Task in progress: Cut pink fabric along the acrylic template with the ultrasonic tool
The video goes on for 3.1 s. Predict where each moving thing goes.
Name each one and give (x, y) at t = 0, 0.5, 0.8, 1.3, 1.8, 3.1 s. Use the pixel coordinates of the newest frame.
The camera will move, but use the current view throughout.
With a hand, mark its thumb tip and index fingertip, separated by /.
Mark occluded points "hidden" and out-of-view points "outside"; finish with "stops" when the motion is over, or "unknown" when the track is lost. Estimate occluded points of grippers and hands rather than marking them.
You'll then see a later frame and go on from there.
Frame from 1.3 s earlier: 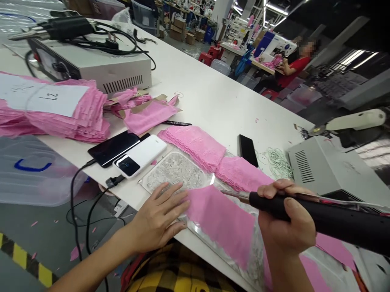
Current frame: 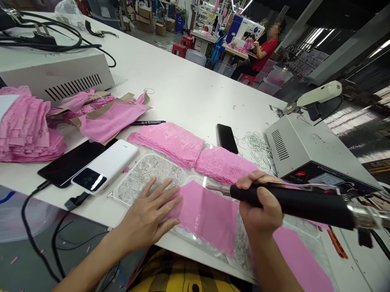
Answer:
black handheld ultrasonic cutting tool: (296, 204) (315, 218) (318, 216) (356, 240) (365, 256) (374, 282)
right hand: (260, 189)/(262, 185) (276, 201)/(278, 196) (278, 200)/(280, 197) (313, 222)/(313, 214) (316, 234)/(316, 225) (328, 258)/(324, 249)

